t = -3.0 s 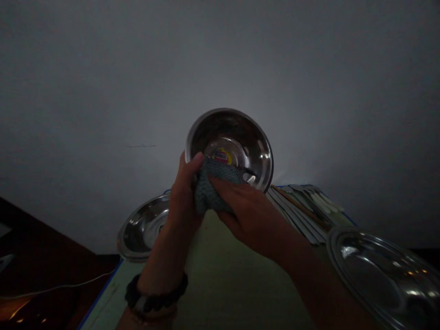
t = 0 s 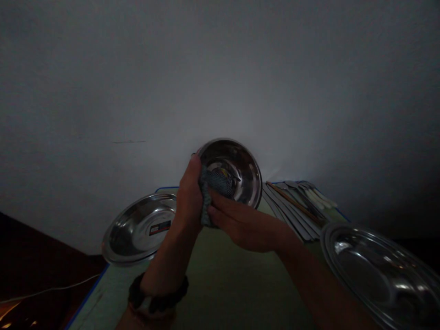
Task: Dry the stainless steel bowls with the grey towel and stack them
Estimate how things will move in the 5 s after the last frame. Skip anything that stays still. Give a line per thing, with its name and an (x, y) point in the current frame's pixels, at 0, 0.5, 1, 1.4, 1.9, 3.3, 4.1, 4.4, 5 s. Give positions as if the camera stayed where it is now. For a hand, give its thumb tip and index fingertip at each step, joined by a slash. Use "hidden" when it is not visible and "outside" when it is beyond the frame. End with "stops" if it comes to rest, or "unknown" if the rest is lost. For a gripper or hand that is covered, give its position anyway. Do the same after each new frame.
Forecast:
round stainless steel bowl: (230, 180) (215, 175) (221, 187) (223, 199) (228, 226) (222, 223) (221, 174) (225, 169) (220, 228)
grey towel: (213, 191) (236, 186) (245, 176) (240, 183) (236, 196) (236, 190) (249, 182) (235, 194) (231, 194)
right hand: (207, 213)/(196, 186) (222, 200)/(221, 189) (231, 191)/(229, 173) (239, 180)/(248, 155) (234, 188)/(239, 183) (240, 188)/(235, 187) (242, 170)/(247, 169) (235, 183)/(236, 176) (237, 191)/(229, 190)

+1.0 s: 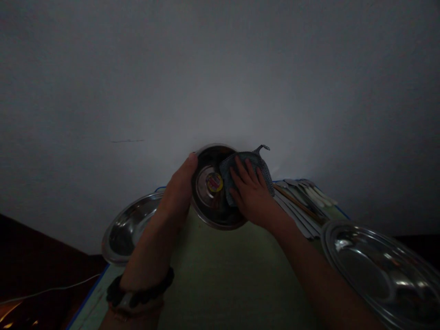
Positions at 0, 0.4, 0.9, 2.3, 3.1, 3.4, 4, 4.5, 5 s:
round stainless steel bowl: (221, 186) (224, 198) (229, 225) (223, 222) (221, 173) (226, 167) (221, 227) (217, 181) (222, 195)
grey towel: (245, 174) (241, 182) (237, 194) (237, 189) (250, 180) (235, 193) (232, 192) (251, 176) (247, 184)
left hand: (196, 153)/(208, 157) (201, 159)/(217, 166) (223, 176)/(236, 184) (218, 198)/(220, 208) (200, 163)/(201, 180) (209, 161)/(209, 162) (217, 198)/(216, 206) (197, 169)/(203, 176) unknown
right hand: (232, 189)/(229, 171) (240, 179)/(249, 153) (234, 186)/(239, 182) (241, 187)/(236, 186) (243, 169)/(248, 167) (235, 181)/(237, 175) (237, 190)/(230, 189) (250, 167)/(257, 158) (247, 174)/(249, 167)

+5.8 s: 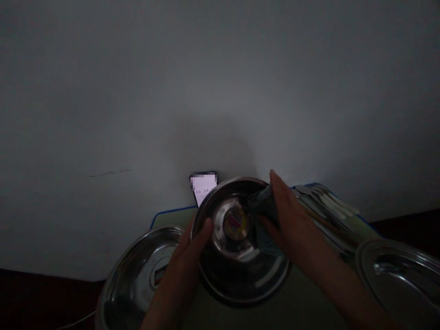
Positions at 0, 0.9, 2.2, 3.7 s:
round stainless steel bowl: (242, 240) (225, 227) (257, 257) (254, 242)
grey towel: (265, 218) (254, 212) (265, 214) (268, 203)
left hand: (214, 216)/(214, 209) (200, 215)/(202, 203) (238, 220)/(238, 200) (233, 227)/(234, 233)
right hand: (261, 211)/(270, 173) (258, 212)/(263, 177) (267, 205)/(275, 181) (266, 201)/(268, 189)

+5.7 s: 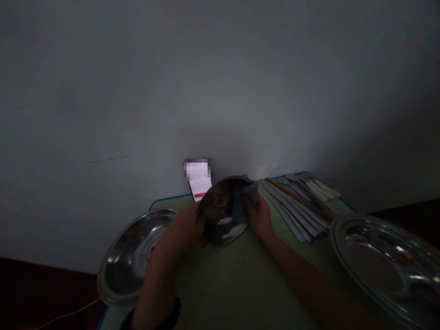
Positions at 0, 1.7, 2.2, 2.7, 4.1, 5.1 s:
round stainless steel bowl: (225, 209) (214, 182) (222, 196) (210, 193) (210, 185) (214, 195)
grey towel: (244, 200) (248, 183) (250, 186) (264, 182) (210, 202) (235, 198)
left hand: (212, 210)/(217, 213) (188, 174)/(191, 166) (199, 179)/(204, 172) (194, 177)/(191, 162) (185, 173)/(188, 165) (179, 181)/(176, 173)
right hand: (245, 194)/(244, 196) (252, 174)/(248, 174) (252, 175)/(258, 172) (278, 162)/(247, 166) (209, 231)/(190, 219) (230, 215)/(223, 211)

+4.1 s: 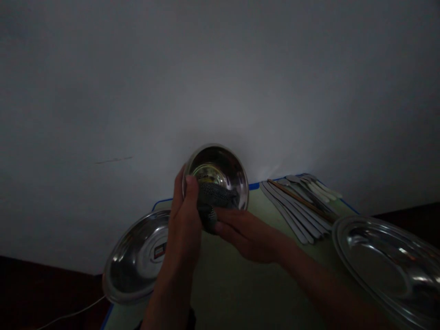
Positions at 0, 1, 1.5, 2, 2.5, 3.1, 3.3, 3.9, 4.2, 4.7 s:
round stainless steel bowl: (215, 185) (218, 195) (231, 207) (218, 237) (229, 251) (222, 200) (229, 209) (226, 244) (224, 209) (235, 211)
grey towel: (214, 202) (240, 198) (266, 166) (220, 207) (243, 226) (266, 196) (267, 195) (246, 226) (263, 196) (276, 195)
left hand: (192, 172)/(194, 165) (184, 181)/(182, 173) (196, 186)/(200, 208) (210, 194)/(217, 208) (224, 209)/(227, 227) (180, 180)/(186, 189) (190, 186)/(195, 196) (225, 206)/(230, 224) (182, 176)/(190, 193) (198, 182)/(206, 187)
right hand: (214, 229)/(196, 218) (235, 214)/(228, 210) (264, 165)/(255, 173) (226, 225)/(209, 214) (226, 204)/(224, 207) (260, 168)/(245, 176) (256, 171)/(247, 180) (234, 206)/(230, 209) (257, 168)/(250, 181) (261, 168)/(250, 180)

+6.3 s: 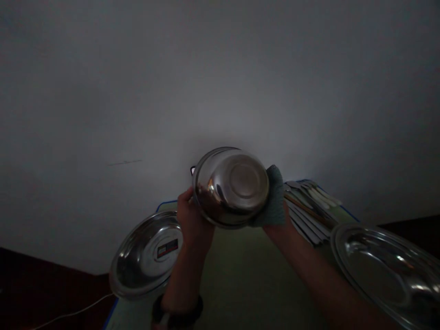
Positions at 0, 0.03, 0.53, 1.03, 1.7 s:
round stainless steel bowl: hidden hidden (225, 215) (224, 222) (223, 231)
grey towel: hidden hidden hidden (273, 184) (224, 225)

